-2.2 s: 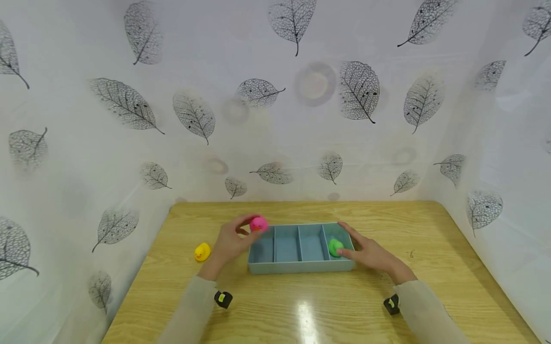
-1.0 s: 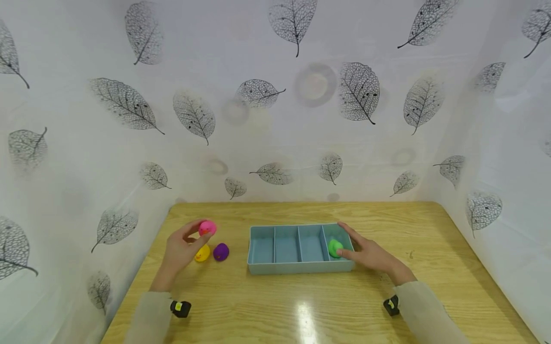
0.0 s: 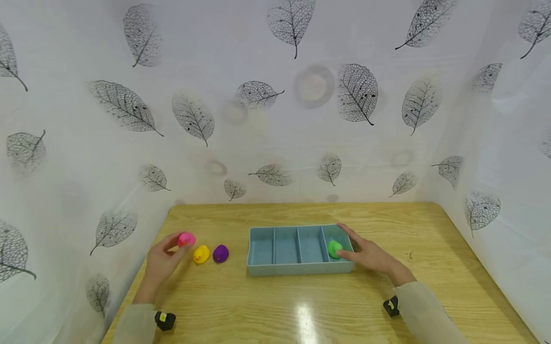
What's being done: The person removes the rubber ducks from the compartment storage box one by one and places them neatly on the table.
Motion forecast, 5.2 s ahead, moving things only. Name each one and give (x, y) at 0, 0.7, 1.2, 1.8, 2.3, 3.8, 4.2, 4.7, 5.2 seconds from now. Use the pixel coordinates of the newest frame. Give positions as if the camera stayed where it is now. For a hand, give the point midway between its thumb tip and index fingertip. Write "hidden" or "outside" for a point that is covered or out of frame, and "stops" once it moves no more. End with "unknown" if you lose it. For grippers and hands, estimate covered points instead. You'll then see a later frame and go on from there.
pink rubber duck: (187, 240) (184, 250) (185, 254) stops
left hand: (187, 239) (183, 249) (185, 251) (184, 255) (183, 257) (181, 243) (204, 234) (258, 231) (287, 230)

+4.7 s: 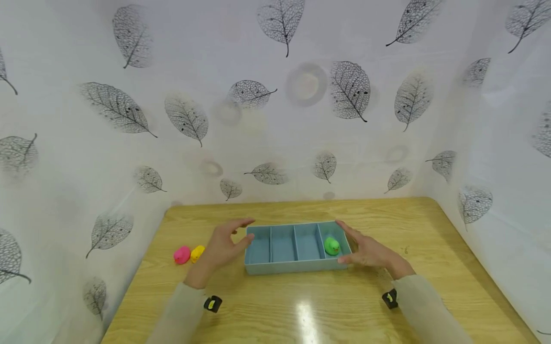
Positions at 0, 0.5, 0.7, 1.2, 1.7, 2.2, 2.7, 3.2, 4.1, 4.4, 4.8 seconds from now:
left hand: (253, 229) (283, 228) (289, 227) (305, 230) (319, 234) (327, 237) (333, 239) (336, 244) (335, 248) stops

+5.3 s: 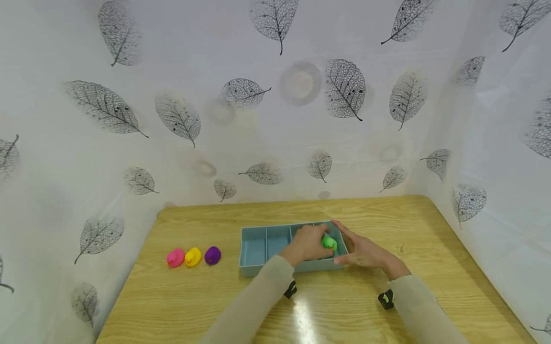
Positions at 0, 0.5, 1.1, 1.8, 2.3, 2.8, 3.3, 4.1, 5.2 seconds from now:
green rubber duck: (330, 243) (324, 237) (323, 233) (310, 228) (289, 227) (265, 227) (246, 227) (209, 228) (163, 241)
left hand: (332, 243) (328, 238) (327, 236) (314, 229) (292, 230) (266, 229) (249, 227) (207, 229) (160, 242)

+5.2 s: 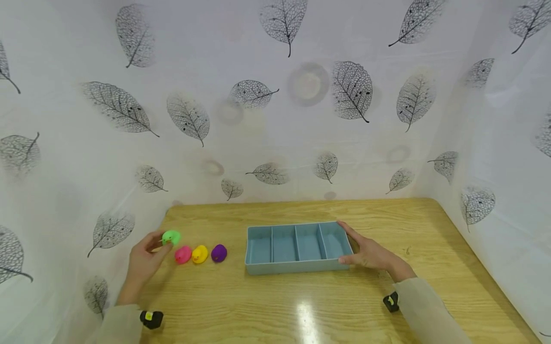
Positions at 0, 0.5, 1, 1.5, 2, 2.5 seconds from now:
green rubber duck: (171, 238) (167, 246) (166, 252) (166, 255) stops
left hand: (169, 239) (164, 246) (163, 253) (164, 256) stops

